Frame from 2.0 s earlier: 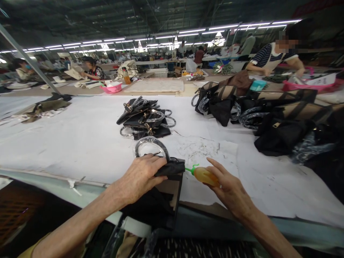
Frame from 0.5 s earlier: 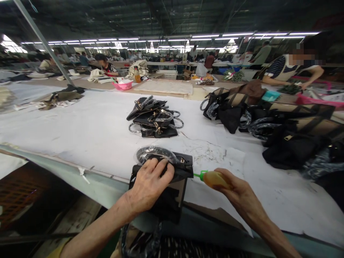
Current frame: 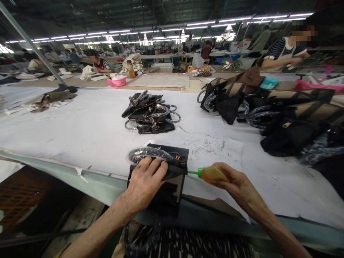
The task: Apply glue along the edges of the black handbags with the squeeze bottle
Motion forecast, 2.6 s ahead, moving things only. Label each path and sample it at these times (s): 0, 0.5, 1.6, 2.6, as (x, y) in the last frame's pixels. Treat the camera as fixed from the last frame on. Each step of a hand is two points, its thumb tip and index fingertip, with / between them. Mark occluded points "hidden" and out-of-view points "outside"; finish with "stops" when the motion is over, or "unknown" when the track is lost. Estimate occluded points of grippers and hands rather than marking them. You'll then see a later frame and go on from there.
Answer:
yellow squeeze bottle with green nozzle: (212, 174) (212, 178) (217, 210) (227, 226)
right hand: (214, 178)/(210, 172) (214, 182)/(209, 174) (219, 216)/(212, 206) (227, 223)/(219, 208)

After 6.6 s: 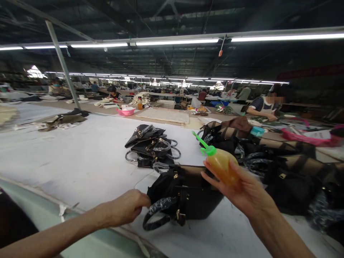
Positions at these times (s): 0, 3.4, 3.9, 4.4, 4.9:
yellow squeeze bottle with green nozzle: (222, 166) (228, 177) (244, 184) (270, 215) (254, 211)
black handbag with tan side panels: (185, 193) hidden (190, 200) (163, 215) (160, 227)
right hand: (229, 159)/(218, 153) (232, 168)/(224, 162) (250, 176)/(239, 168) (274, 221)/(264, 198) (260, 221)/(250, 198)

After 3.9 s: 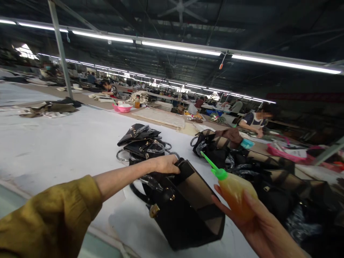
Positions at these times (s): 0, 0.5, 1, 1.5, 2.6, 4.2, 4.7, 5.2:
yellow squeeze bottle with green nozzle: (236, 194) (258, 226) (245, 221) (238, 220) (237, 229) (216, 242) (211, 236) (213, 247)
black handbag with tan side panels: (182, 206) (153, 220) (150, 233) (147, 237) (148, 230) (161, 206) (159, 208) (159, 231)
left hand: (179, 174)/(175, 174) (181, 191)/(175, 184) (176, 206)/(174, 193) (175, 208)/(173, 195) (176, 200)/(173, 192) (174, 187)/(173, 180) (172, 192)/(170, 187) (171, 219)/(170, 214)
right hand: (243, 187)/(232, 178) (261, 233)/(252, 209) (249, 232)/(242, 209) (252, 233)/(239, 208) (246, 241)/(233, 217) (229, 257)/(215, 235) (222, 245)/(207, 226) (220, 256)/(212, 238)

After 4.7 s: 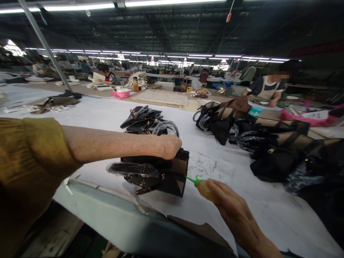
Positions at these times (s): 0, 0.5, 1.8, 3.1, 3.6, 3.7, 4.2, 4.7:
yellow squeeze bottle with green nozzle: (207, 189) (209, 198) (206, 178) (205, 192) (203, 194) (211, 195) (207, 201) (205, 209)
black handbag with tan side panels: (159, 172) (159, 188) (155, 173) (160, 178) stops
left hand: (169, 159)/(168, 155) (169, 179)/(169, 175) (151, 177)/(161, 171) (155, 182)/(167, 173) (155, 182)/(166, 174) (154, 183)/(166, 174) (155, 181)/(167, 173) (157, 181)/(167, 175)
right hand: (217, 196)/(204, 183) (215, 203)/(208, 191) (209, 183)/(204, 173) (205, 195)/(203, 193) (204, 198)/(203, 199) (209, 197)/(206, 194) (206, 203)/(203, 200) (204, 211)/(199, 206)

